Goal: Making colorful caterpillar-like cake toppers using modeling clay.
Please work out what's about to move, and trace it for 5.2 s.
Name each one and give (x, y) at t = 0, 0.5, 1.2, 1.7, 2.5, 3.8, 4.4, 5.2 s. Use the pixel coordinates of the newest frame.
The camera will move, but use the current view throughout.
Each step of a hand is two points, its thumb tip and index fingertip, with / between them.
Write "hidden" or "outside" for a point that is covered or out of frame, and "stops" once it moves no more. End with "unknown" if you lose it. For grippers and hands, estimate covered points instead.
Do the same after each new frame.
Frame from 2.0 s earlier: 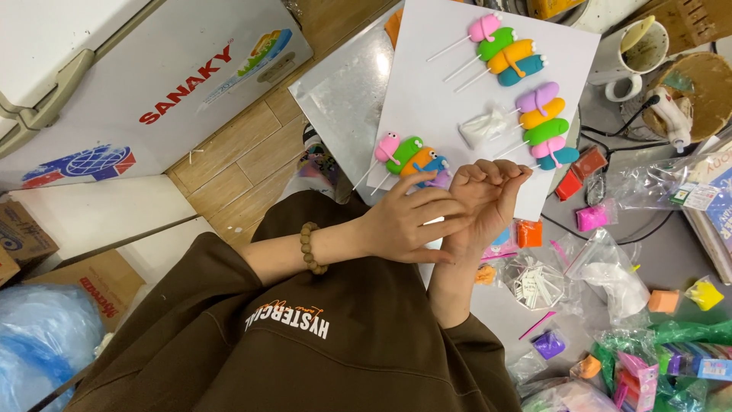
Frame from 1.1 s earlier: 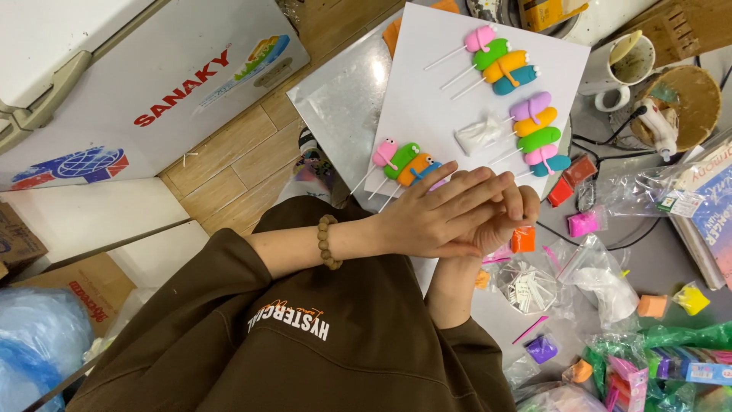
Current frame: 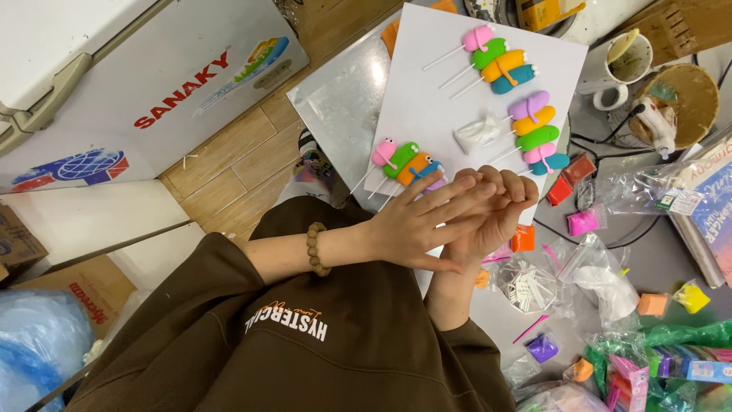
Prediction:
left hand: (465, 266)/(464, 221) (461, 269)/(461, 224) (469, 221)/(463, 211) (462, 220)/(454, 216) (420, 157)/(415, 151) (429, 178)/(422, 177) (430, 168)/(425, 166) (426, 178)/(423, 178)
right hand: (534, 203)/(525, 202) (538, 206)/(535, 199) (516, 199)/(513, 193) (499, 204)/(497, 197) (546, 217)/(546, 213) (535, 211)/(536, 206) stops

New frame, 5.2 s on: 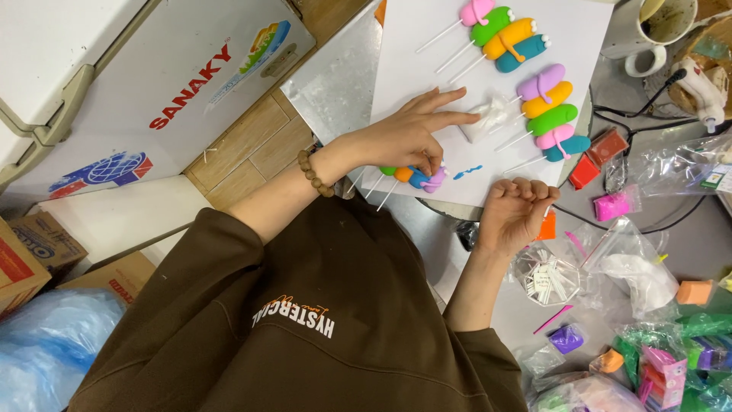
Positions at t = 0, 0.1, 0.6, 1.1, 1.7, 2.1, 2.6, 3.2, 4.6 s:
left hand: (430, 173)/(426, 174) (432, 173)/(426, 173) (426, 168)/(413, 165) (426, 169)/(407, 168) (421, 165)/(409, 163) (428, 175)/(424, 165) (429, 173)/(418, 164) (428, 167)/(421, 158) (425, 156)/(419, 145)

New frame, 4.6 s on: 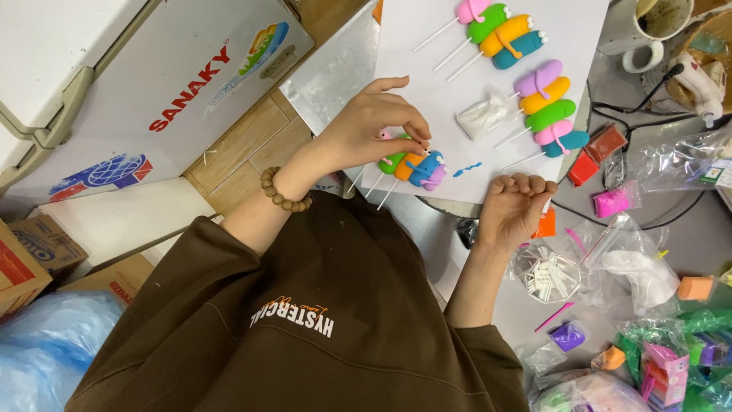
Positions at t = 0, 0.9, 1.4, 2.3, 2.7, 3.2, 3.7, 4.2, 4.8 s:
left hand: (424, 151)/(418, 140) (408, 141)/(402, 128) (412, 161)/(406, 149) (420, 173)/(410, 157) (412, 152)/(413, 137) (425, 193)/(426, 166) (425, 253)/(440, 187) (398, 146)/(401, 118) (416, 140)/(425, 122)

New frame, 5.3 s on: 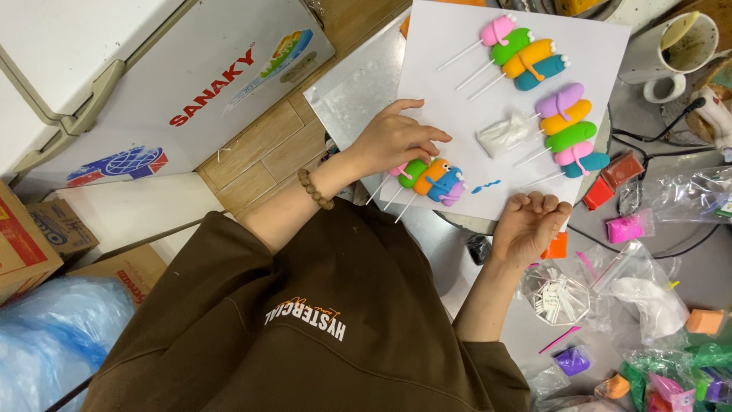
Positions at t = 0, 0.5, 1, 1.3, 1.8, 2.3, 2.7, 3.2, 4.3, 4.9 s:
small clear plastic packet: (565, 223) (565, 223) (565, 224) (506, 226) (386, 230) (360, 232) hidden hidden (539, 199) (532, 202)
left hand: (434, 157)/(447, 141) (433, 151)/(446, 129) (436, 151)/(444, 128) (422, 221)/(432, 206) (371, 253)/(364, 244) (332, 226)/(336, 224) (366, 240)/(363, 232) (440, 223)/(434, 214) (393, 234)/(388, 206) (367, 288)/(358, 256)
right hand: (561, 217)/(565, 210) (561, 218)/(565, 210) (563, 220)/(564, 211) (462, 222)/(488, 214) (396, 234)/(425, 225) (388, 239)/(408, 226) (393, 235)/(391, 222) (452, 218)/(451, 213) (550, 204)/(548, 200) (547, 203)/(545, 201)

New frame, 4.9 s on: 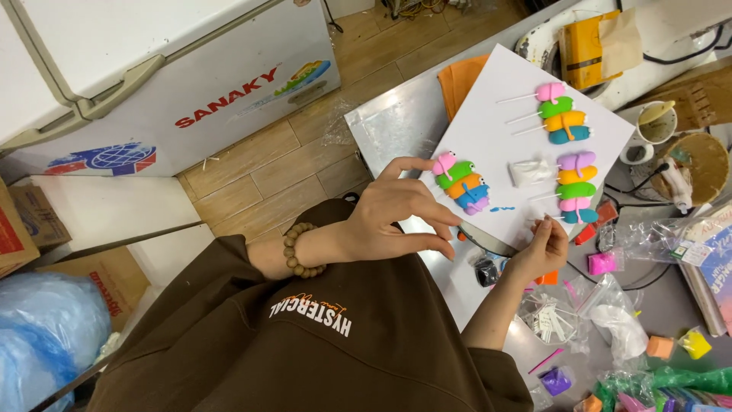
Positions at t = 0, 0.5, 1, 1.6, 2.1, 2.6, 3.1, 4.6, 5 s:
small clear plastic packet: (535, 220) (533, 220) (529, 231) (527, 233) (527, 231) (526, 231) (527, 231) hidden (474, 212)
left hand: (451, 255)/(456, 224) (476, 195)/(482, 167) (485, 173)/(503, 152) (481, 181)/(507, 157) (477, 183)/(504, 161) (479, 177)/(496, 159) (477, 173)/(494, 163) (487, 165)/(497, 150) (464, 225)/(478, 212)
right hand: (549, 222)/(546, 220) (543, 223)/(543, 221) (538, 232)/(539, 232) (541, 233)/(542, 231) (539, 230)/(541, 230) (538, 229)/(539, 228) (538, 228)/(540, 227) (535, 231)/(542, 226) (455, 227)/(480, 213)

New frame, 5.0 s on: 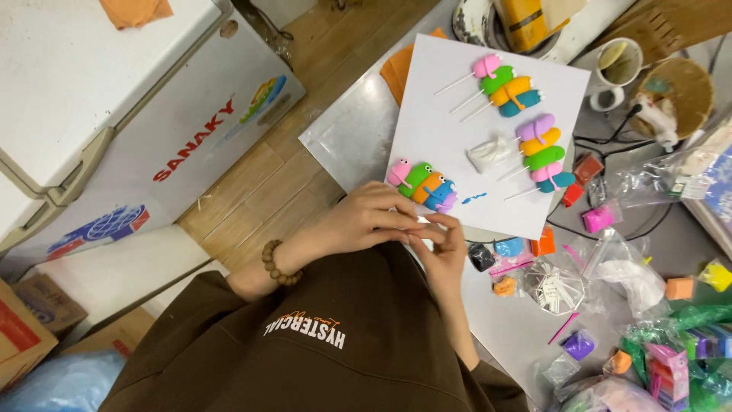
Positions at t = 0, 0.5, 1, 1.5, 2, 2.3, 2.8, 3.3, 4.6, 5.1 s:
small clear plastic packet: (421, 221) (381, 221) (331, 248) hidden hidden hidden hidden hidden hidden hidden
left hand: (406, 241)/(416, 226) (365, 249)/(358, 238) (326, 285)/(315, 266) (376, 295)/(362, 278) (385, 263)/(370, 255) (385, 271)/(381, 258) (405, 249)/(386, 237) (419, 224)/(425, 219) (424, 232)/(431, 206) (431, 255)/(443, 222)
right hand: (413, 236)/(433, 216) (385, 234)/(394, 204) (360, 263)/(350, 256) (397, 256)/(392, 256) (441, 249)/(427, 261) (442, 236)/(428, 247) (534, 210)/(518, 210) (516, 225)/(503, 228) (513, 226)/(501, 228) (518, 236)/(503, 239)

